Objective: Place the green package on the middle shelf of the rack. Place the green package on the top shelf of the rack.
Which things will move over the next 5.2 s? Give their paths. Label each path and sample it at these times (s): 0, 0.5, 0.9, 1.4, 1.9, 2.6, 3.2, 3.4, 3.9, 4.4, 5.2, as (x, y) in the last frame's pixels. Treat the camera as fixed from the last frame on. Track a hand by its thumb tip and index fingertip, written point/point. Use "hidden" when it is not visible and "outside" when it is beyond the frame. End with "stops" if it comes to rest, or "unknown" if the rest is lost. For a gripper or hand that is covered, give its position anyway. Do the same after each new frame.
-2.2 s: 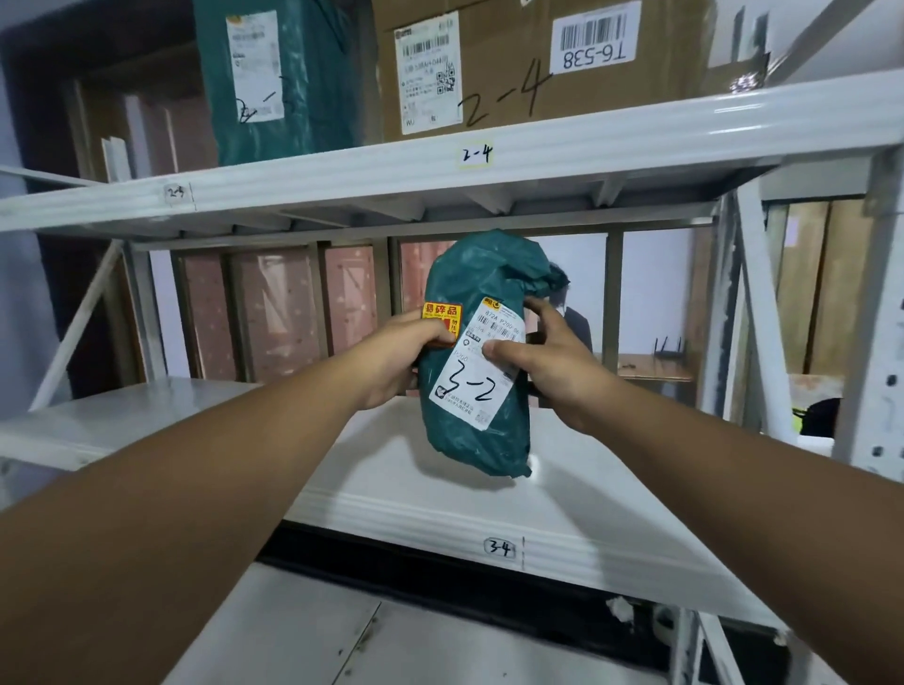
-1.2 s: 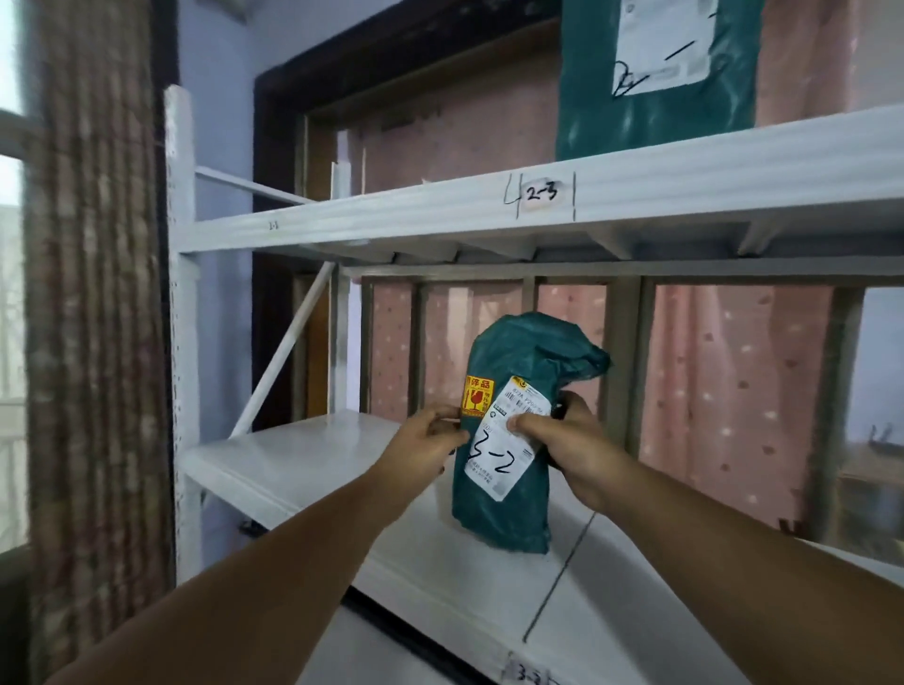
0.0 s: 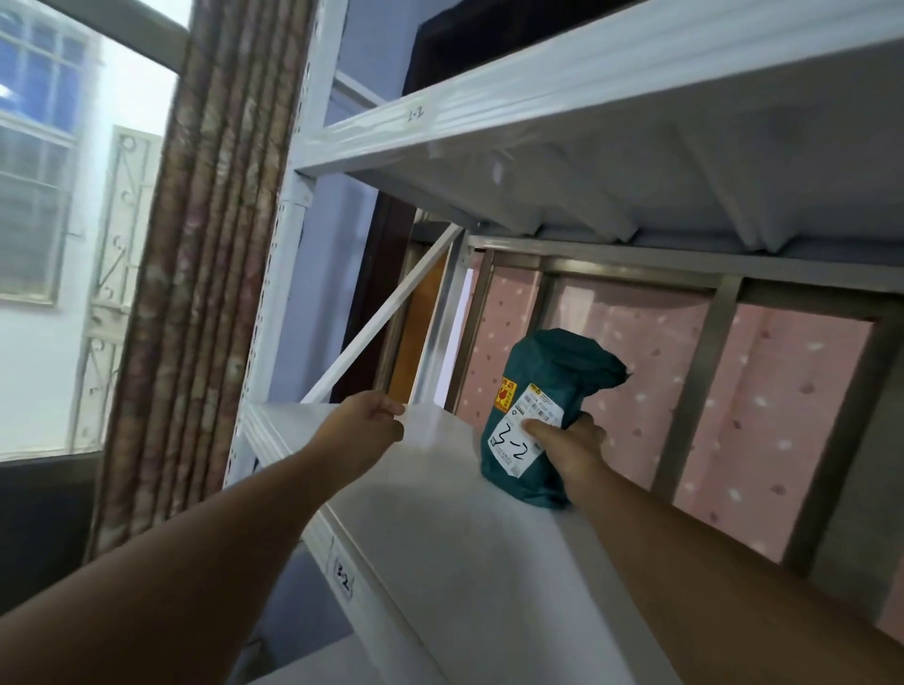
small green package with yellow sticker: (537, 417) (535, 411) (517, 407) (472, 418) stops
left hand: (395, 425)/(401, 413) (360, 420)/(362, 398) (327, 425)/(328, 388) (316, 433)/(315, 379) (288, 492)/(300, 404) unknown
right hand: (522, 423)/(563, 419) (522, 419)/(594, 416) (524, 421)/(611, 414) (501, 452)/(592, 426) (453, 506)/(539, 458) outside/(559, 611) unknown

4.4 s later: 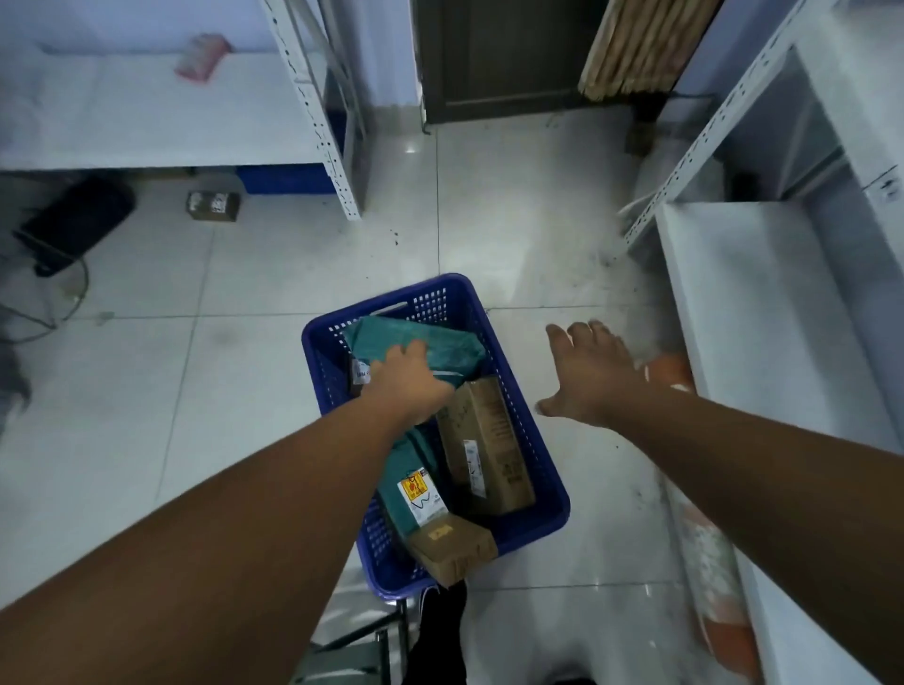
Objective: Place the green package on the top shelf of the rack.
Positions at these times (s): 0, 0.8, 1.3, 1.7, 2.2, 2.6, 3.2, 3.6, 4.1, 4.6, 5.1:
large flat green package: (421, 345) (421, 345) (402, 360) (397, 383) (421, 350) (500, 295) outside hidden hidden hidden hidden
left hand: (449, 389)/(421, 347) (411, 443)/(391, 409) (403, 457)/(384, 423) (387, 443)/(369, 419) (380, 422)/(360, 407) (397, 378)/(367, 332) unknown
right hand: (532, 405)/(556, 321) (443, 379)/(446, 321) (455, 385)/(445, 344) (446, 374)/(429, 338) (435, 350)/(442, 308) (529, 252)/(559, 225) unknown

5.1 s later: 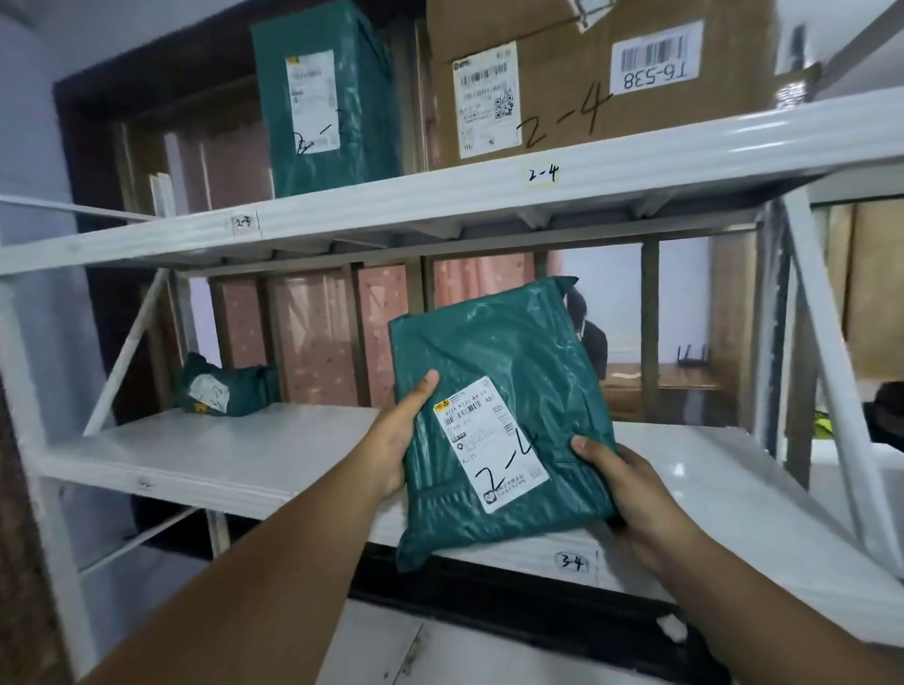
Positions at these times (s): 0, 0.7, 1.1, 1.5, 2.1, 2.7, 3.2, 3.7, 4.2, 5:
large flat green package: (501, 421) (469, 396) (389, 440) (291, 469) (251, 398) (425, 41) outside outside outside outside
left hand: (443, 375)/(453, 396) (415, 337)/(423, 355) (329, 387)/(332, 406) (215, 412)/(222, 429) (158, 333)/(174, 350) outside/(348, 38) outside outside outside outside
right hand: (572, 440)/(565, 442) (550, 418)/(541, 429) (466, 443)/(464, 464) (380, 456)/(385, 486) (363, 401)/(365, 424) (569, 80)/(563, 134) outside outside outside outside

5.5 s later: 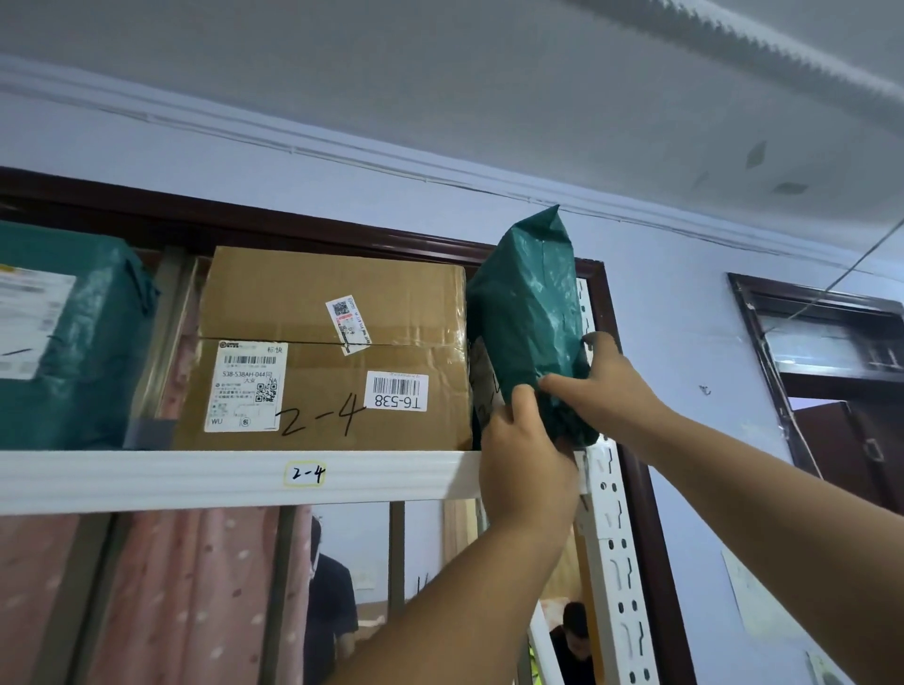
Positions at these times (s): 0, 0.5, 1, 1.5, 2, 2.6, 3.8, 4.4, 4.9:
left hand: (551, 431)/(530, 386) (541, 440)/(534, 417) (579, 432)/(511, 375) (540, 417)/(465, 345) (463, 397)/(402, 338) (306, 412)/(248, 339) unknown
right hand: (539, 379)/(576, 348) (530, 389)/(563, 337) (518, 395)/(568, 334) (516, 395)/(581, 320) (496, 375)/(564, 298) (296, 382)/(368, 285) unknown

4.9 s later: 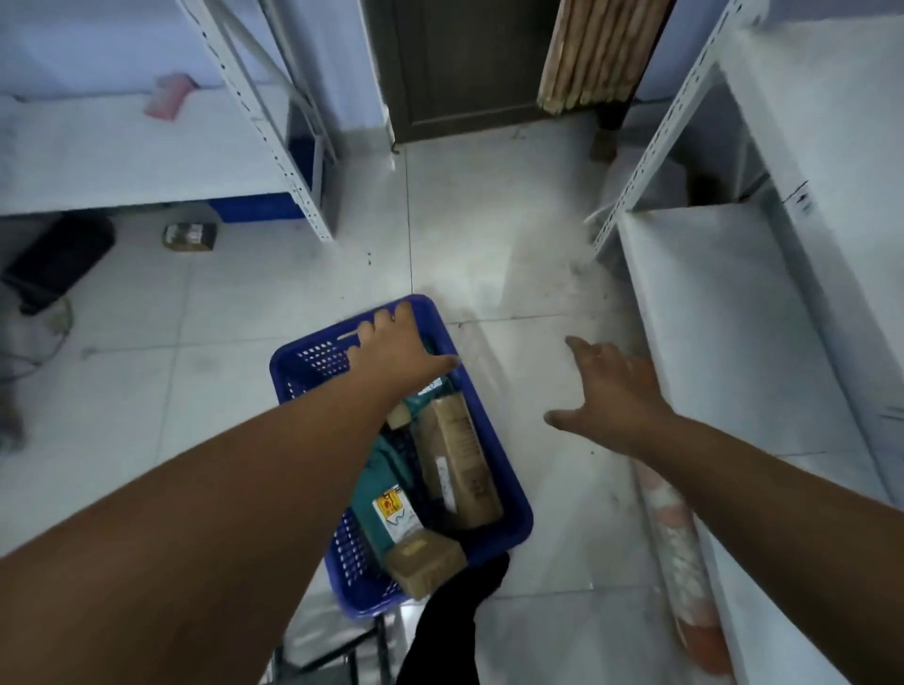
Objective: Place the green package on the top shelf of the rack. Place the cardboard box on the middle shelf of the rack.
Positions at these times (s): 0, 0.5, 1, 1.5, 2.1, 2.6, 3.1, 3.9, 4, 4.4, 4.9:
flat printed cardboard box: (456, 462) (456, 462) (456, 462) (450, 454) (430, 456) (453, 454) (516, 381) outside outside hidden hidden
left hand: (460, 358)/(401, 306) (475, 434)/(436, 391) (460, 458)/(431, 431) (435, 465)/(406, 444) (429, 467)/(404, 450) (413, 464)/(388, 440) (451, 396)/(402, 391) outside outside unknown
right hand: (540, 415)/(574, 335) (496, 476)/(528, 426) (449, 512)/(480, 484) (455, 510)/(493, 483) (426, 520)/(472, 480) (452, 501)/(480, 480) (565, 439)/(588, 402) unknown

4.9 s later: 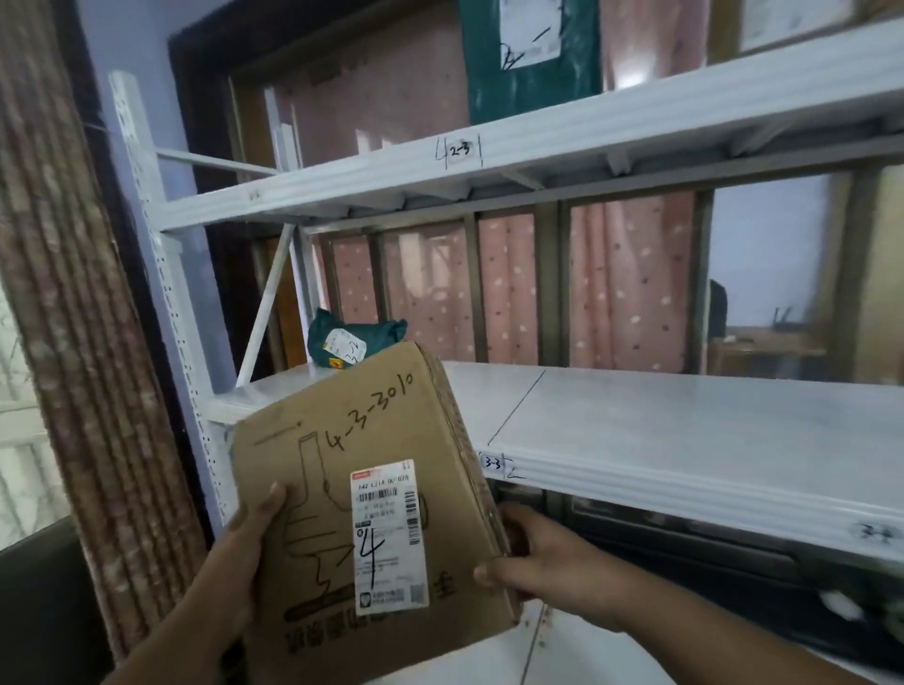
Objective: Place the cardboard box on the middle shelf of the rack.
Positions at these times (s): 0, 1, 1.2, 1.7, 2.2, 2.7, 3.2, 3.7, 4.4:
flat printed cardboard box: (370, 520) (777, 322) (834, 306) (901, 314) (895, 309) (886, 305) (886, 303) (897, 298) outside
left hand: (283, 481)/(296, 481) (681, 294)/(656, 292) (730, 293)/(691, 276) (793, 305)/(797, 278) (789, 300)/(783, 283) (783, 297)/(764, 282) (782, 299)/(779, 280) (845, 337)/(768, 314) (678, 313)/(637, 284)
right hand: (474, 573)/(474, 522) outside outside outside outside outside outside outside (783, 295)/(846, 265)

